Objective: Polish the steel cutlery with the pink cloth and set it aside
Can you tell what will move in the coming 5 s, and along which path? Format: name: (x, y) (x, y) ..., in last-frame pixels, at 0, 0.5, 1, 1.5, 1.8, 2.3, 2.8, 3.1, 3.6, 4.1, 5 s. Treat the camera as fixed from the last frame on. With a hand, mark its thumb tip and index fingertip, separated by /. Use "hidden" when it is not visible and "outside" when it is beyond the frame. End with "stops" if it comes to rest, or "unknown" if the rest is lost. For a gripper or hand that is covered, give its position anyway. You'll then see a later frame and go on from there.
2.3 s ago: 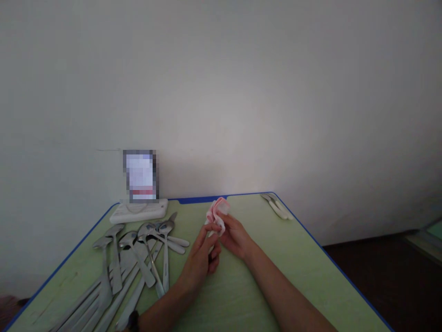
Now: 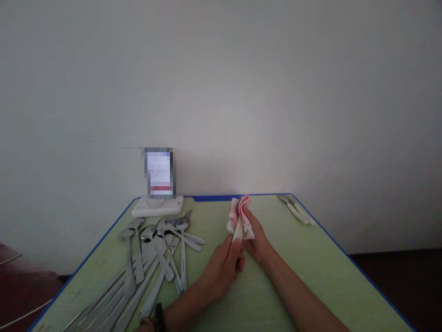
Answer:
steel fork with cream handle: (239, 228) (240, 230) (234, 225) (239, 228) (235, 227) (237, 224) (237, 222) (234, 221) (239, 229) (239, 237) (238, 234)
left hand: (239, 235)/(242, 257) (245, 240)/(243, 261) (234, 232)/(235, 254) (240, 236)/(239, 263) (240, 235)/(242, 257) (240, 234)/(242, 253) (239, 233)/(242, 252) (235, 231)/(239, 248) (242, 238)/(243, 260) (245, 243)/(244, 268) (244, 243)/(243, 272)

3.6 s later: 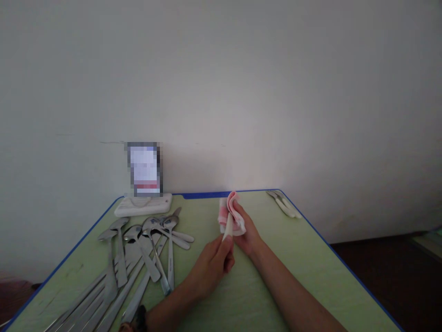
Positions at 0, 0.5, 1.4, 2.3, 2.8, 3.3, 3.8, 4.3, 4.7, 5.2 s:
left hand: (232, 234)/(232, 256) (234, 239)/(233, 264) (234, 239)/(232, 268) (234, 236)/(232, 263) (232, 235)/(235, 254) (235, 241)/(233, 264) stops

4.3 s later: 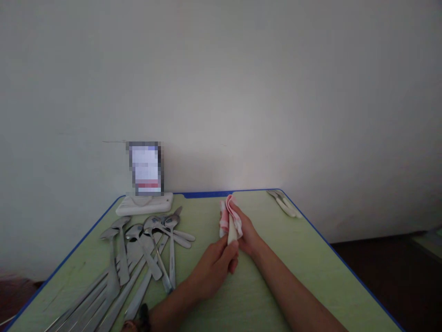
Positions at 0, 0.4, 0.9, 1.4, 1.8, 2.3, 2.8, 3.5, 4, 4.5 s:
steel fork with cream handle: (232, 231) (232, 231) (232, 230) (232, 232) (232, 232) (230, 227) (228, 219) (233, 227) (229, 224) (227, 219)
left hand: (237, 239)/(237, 259) (236, 238)/(237, 260) (236, 239)/(236, 260) (237, 240)/(236, 261) (237, 240)/(236, 262) (234, 235)/(236, 256) (229, 228)/(230, 249) (237, 235)/(233, 269) (229, 228)/(231, 258) (230, 228)/(230, 254)
right hand: (230, 200)/(224, 207) (230, 200)/(224, 207) (229, 201)/(224, 206) (228, 201)/(224, 205) (228, 201)/(224, 206) (231, 200)/(225, 210) (234, 198)/(228, 206) (235, 200)/(233, 205) (233, 199)/(226, 207) (230, 200)/(225, 209)

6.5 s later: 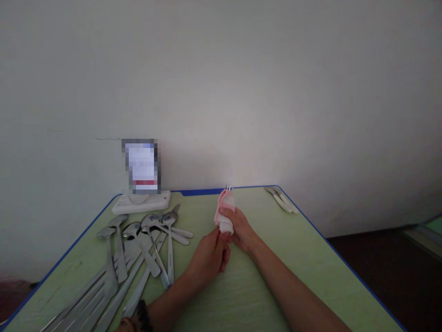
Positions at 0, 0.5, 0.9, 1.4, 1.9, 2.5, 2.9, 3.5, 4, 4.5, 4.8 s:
steel fork with cream handle: (224, 213) (225, 213) (224, 214) (224, 215) (225, 215) (225, 215) (227, 215) (225, 215) (223, 227) (224, 228) (227, 224)
left hand: (228, 230)/(229, 243) (230, 228)/(229, 242) (228, 226)/(229, 245) (230, 227)/(229, 246) (232, 229)/(229, 249) (232, 230)/(230, 250) (231, 231)/(229, 251) (230, 229)/(229, 247) (231, 229)/(230, 248) (233, 231)/(229, 254) (233, 233)/(229, 256)
right hand: (220, 207)/(221, 214) (218, 209)/(221, 215) (218, 210)/(220, 214) (220, 206)/(221, 213) (227, 197)/(221, 207) (225, 198)/(220, 209) (229, 196)/(224, 203) (231, 195)/(221, 205) (222, 202)/(223, 206) (224, 200)/(220, 202) (237, 193)/(227, 199)

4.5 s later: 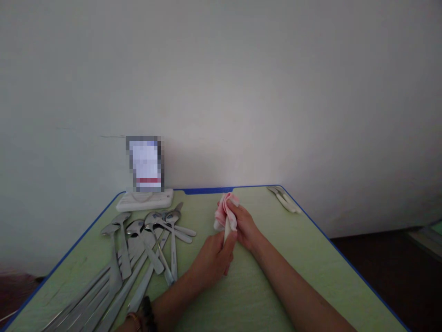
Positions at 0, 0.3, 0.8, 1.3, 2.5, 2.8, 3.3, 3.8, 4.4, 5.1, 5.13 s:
pink and white cloth: (227, 211) (233, 210) (226, 212) (231, 208) (242, 178) (232, 171) (218, 183) (222, 201) (227, 186) (246, 164) (244, 165)
steel fork with cream handle: (227, 227) (231, 223) (228, 228) (229, 222) (209, 184) (203, 188) (197, 191) (203, 194) (211, 187) (225, 175) (225, 176)
left hand: (236, 230)/(232, 252) (237, 232)/(233, 255) (239, 231)/(233, 253) (232, 226)/(233, 246) (203, 187)/(203, 204) (200, 189)/(196, 209) (194, 191)/(196, 206) (202, 188)/(205, 200) (215, 187)/(209, 196) (227, 173)/(221, 187) (228, 175)/(222, 189)
right hand: (227, 199)/(223, 201) (240, 192)/(230, 198) (223, 203)/(223, 206) (233, 195)/(230, 198) (240, 168)/(234, 169) (237, 166)/(226, 170) (224, 180)/(212, 184) (220, 197)/(216, 202) (227, 181)/(218, 184) (249, 153)/(238, 157) (249, 153)/(237, 158)

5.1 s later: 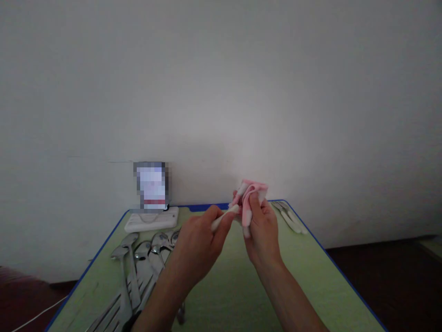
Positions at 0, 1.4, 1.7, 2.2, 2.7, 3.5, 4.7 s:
pink and white cloth: (249, 201) (243, 215) (251, 201) (246, 198) (232, 203) (246, 202) (244, 202)
steel fork with cream handle: (230, 213) (211, 215) (223, 211) (230, 212) (228, 201) (226, 218) (231, 218)
left hand: (234, 215)/(228, 225) (204, 222)/(189, 241) (221, 216)/(211, 238) (231, 213)/(225, 236) (226, 212)/(225, 232) (231, 224)/(222, 249) (237, 221)/(229, 247)
right hand: (254, 191)/(242, 191) (243, 202)/(231, 192) (263, 194)/(243, 189) (252, 190)/(243, 203) (245, 196)/(227, 197) (249, 191)/(237, 194) (247, 192)/(233, 195)

